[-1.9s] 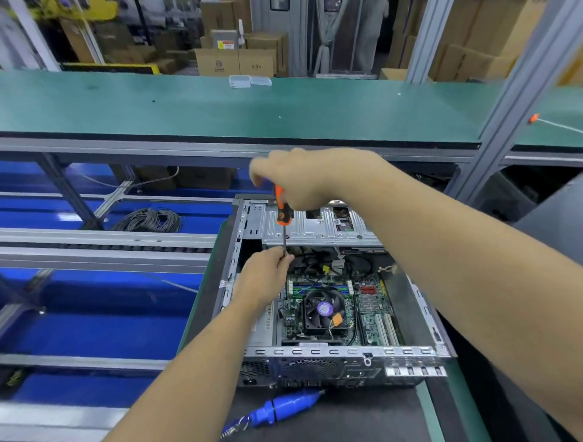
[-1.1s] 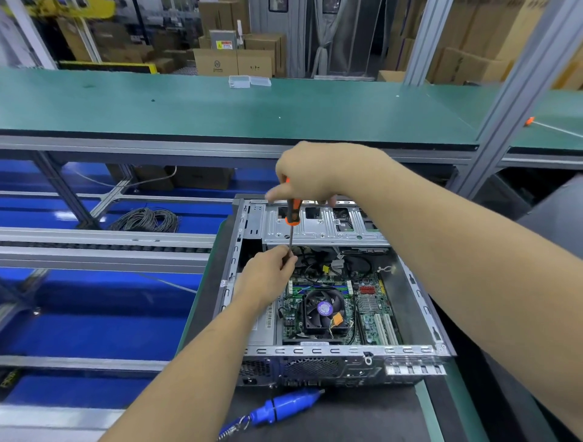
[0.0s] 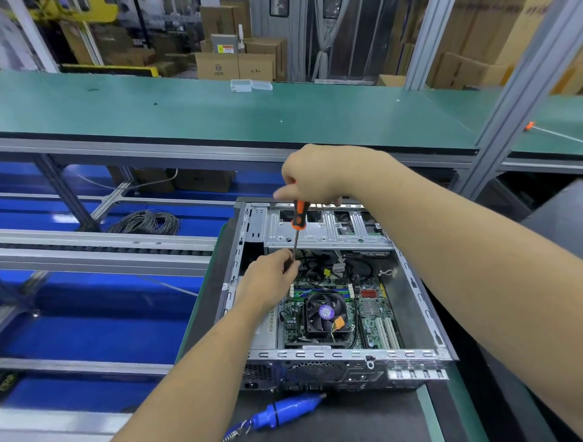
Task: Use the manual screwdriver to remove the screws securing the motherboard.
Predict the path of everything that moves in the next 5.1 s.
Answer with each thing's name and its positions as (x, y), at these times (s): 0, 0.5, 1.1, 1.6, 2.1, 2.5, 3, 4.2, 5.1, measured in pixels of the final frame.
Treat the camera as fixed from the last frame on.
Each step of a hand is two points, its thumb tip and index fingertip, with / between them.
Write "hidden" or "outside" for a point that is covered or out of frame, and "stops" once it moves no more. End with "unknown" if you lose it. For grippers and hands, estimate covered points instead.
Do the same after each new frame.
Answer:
orange and black long screwdriver: (298, 228) (291, 227) (292, 225) (293, 220) (298, 218) (314, 188) (360, 128) (388, 208) (384, 218)
left hand: (295, 260)/(288, 274) (293, 259)/(290, 269) (295, 258)/(285, 273) (286, 268)/(287, 266) (266, 250)/(265, 248) (261, 251)/(270, 246) (295, 247)/(313, 255) (313, 270)/(310, 282) (317, 301)/(318, 306)
right hand: (277, 198)/(298, 193) (279, 199)/(284, 195) (288, 200)/(274, 192) (276, 201)/(277, 164) (288, 204)/(300, 157) (307, 168)/(324, 115) (365, 89)/(399, 29) (378, 192)/(387, 148) (376, 201)/(387, 160)

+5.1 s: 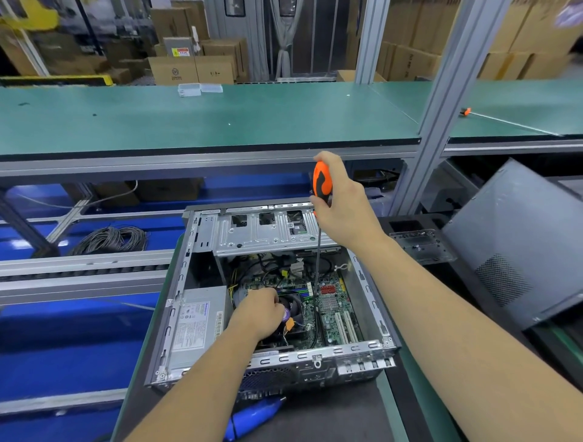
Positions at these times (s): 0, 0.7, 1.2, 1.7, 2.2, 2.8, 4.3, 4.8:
left hand: (273, 304)/(275, 309) (273, 303)/(277, 309) (273, 300)/(274, 304) (273, 300)/(274, 304) (273, 299)/(275, 303) (316, 201)/(324, 203) (333, 208)/(323, 220) (337, 213)/(334, 219)
right hand: (313, 199)/(315, 158) (313, 160)/(335, 172) (310, 178)/(320, 182) (311, 172)/(330, 177) (298, 174)/(326, 185) (310, 171)/(320, 173) (304, 170)/(321, 182) (307, 172)/(336, 181)

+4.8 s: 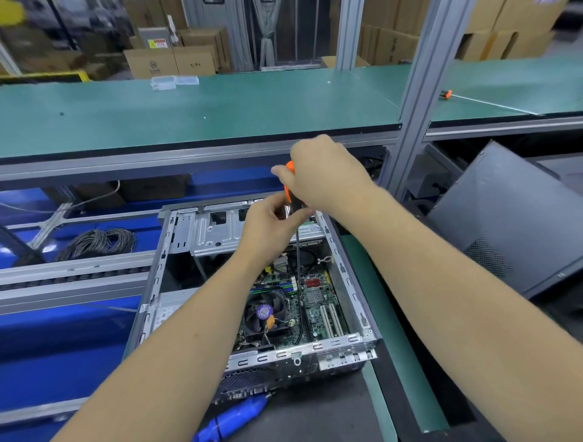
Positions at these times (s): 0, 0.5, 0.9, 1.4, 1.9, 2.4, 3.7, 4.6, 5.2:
left hand: (311, 206)/(307, 213) (314, 219)/(303, 220) (256, 278)/(267, 270) (258, 305)/(265, 284) (257, 295)/(263, 284) (251, 297)/(259, 286) (298, 330)/(302, 333) (292, 300)/(291, 312) (292, 292)/(288, 305)
right hand: (276, 165)/(307, 173) (279, 185)/(296, 182) (288, 198)/(285, 186) (285, 197)/(287, 187) (290, 198)/(299, 186) (283, 195)/(303, 185) (289, 183)/(286, 192) (285, 179)/(281, 173) (291, 171)/(293, 179)

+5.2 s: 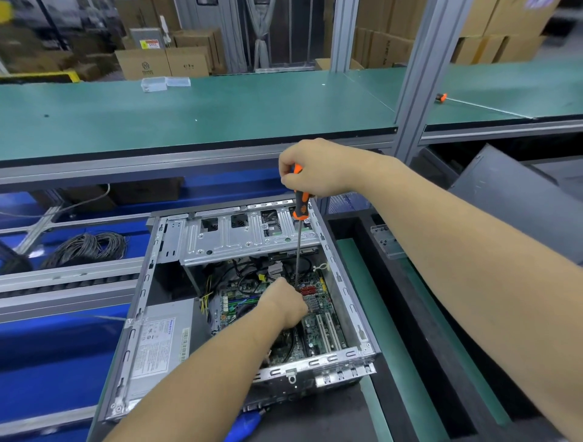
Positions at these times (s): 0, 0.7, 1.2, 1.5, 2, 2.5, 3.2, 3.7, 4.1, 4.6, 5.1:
orange and black long screwdriver: (301, 219) (301, 216) (300, 217) (299, 219) (299, 218) (313, 207) (302, 155) (328, 190) (326, 213) (320, 221) (328, 226)
left hand: (287, 301)/(283, 315) (294, 300)/(288, 313) (283, 266)/(291, 272) (243, 277)/(258, 283) (259, 311)/(268, 323) (258, 304)/(272, 315) (264, 274)/(272, 288) (268, 296)/(279, 290) (264, 296)/(274, 286) (262, 295)/(274, 288) (268, 295)/(277, 290)
right hand: (285, 177)/(287, 185) (285, 176)/(286, 183) (274, 193)/(295, 183) (285, 199)/(288, 186) (287, 190)/(291, 181) (300, 174)/(305, 165) (290, 90)/(300, 85) (306, 151)/(316, 144) (307, 183)/(316, 178) (302, 197)/(302, 185) (310, 185)/(312, 194)

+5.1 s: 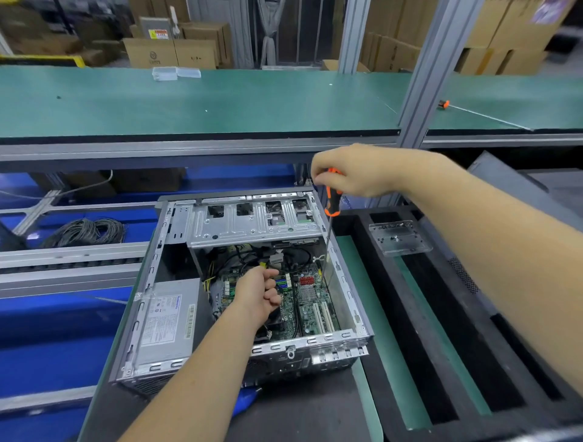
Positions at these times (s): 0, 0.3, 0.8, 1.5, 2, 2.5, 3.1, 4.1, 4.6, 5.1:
orange and black long screwdriver: (332, 215) (318, 212) (328, 211) (325, 212) (323, 216) (324, 216) (330, 215) (330, 212) (323, 210) (323, 212)
right hand: (318, 176)/(319, 185) (300, 178)/(304, 177) (308, 180)/(329, 180) (313, 201)/(315, 184) (314, 204)/(314, 186) (306, 185)/(326, 186) (311, 191)/(322, 178) (305, 180)/(335, 181) (298, 190)/(319, 179) (312, 192)/(310, 184)

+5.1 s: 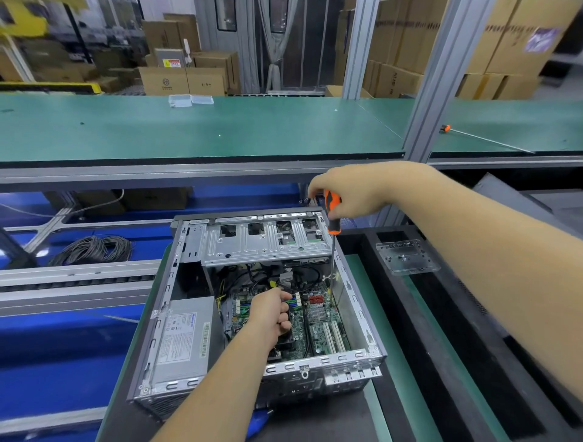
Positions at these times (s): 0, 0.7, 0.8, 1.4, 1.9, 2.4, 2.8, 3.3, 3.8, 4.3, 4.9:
orange and black long screwdriver: (334, 233) (340, 230) (335, 235) (337, 235) (336, 223) (336, 223) (336, 224) (336, 226) (340, 224) (339, 227) (340, 222)
left hand: (281, 305)/(291, 301) (280, 306)/(290, 301) (281, 306)/(290, 301) (281, 305)/(291, 302) (281, 303)/(290, 302) (280, 303)/(290, 303) (282, 304)/(290, 302) (281, 303)/(290, 302) (281, 305)/(290, 302) (303, 290)/(310, 287) (331, 274)/(331, 287)
right hand: (325, 214)/(321, 207) (319, 202)/(344, 203) (327, 207)/(329, 212) (325, 208)/(328, 206) (331, 203)/(330, 169) (331, 206)/(327, 167) (331, 206)/(329, 168) (330, 207)/(327, 168) (335, 206)/(333, 169) (336, 212)/(330, 178) (340, 204)/(339, 167)

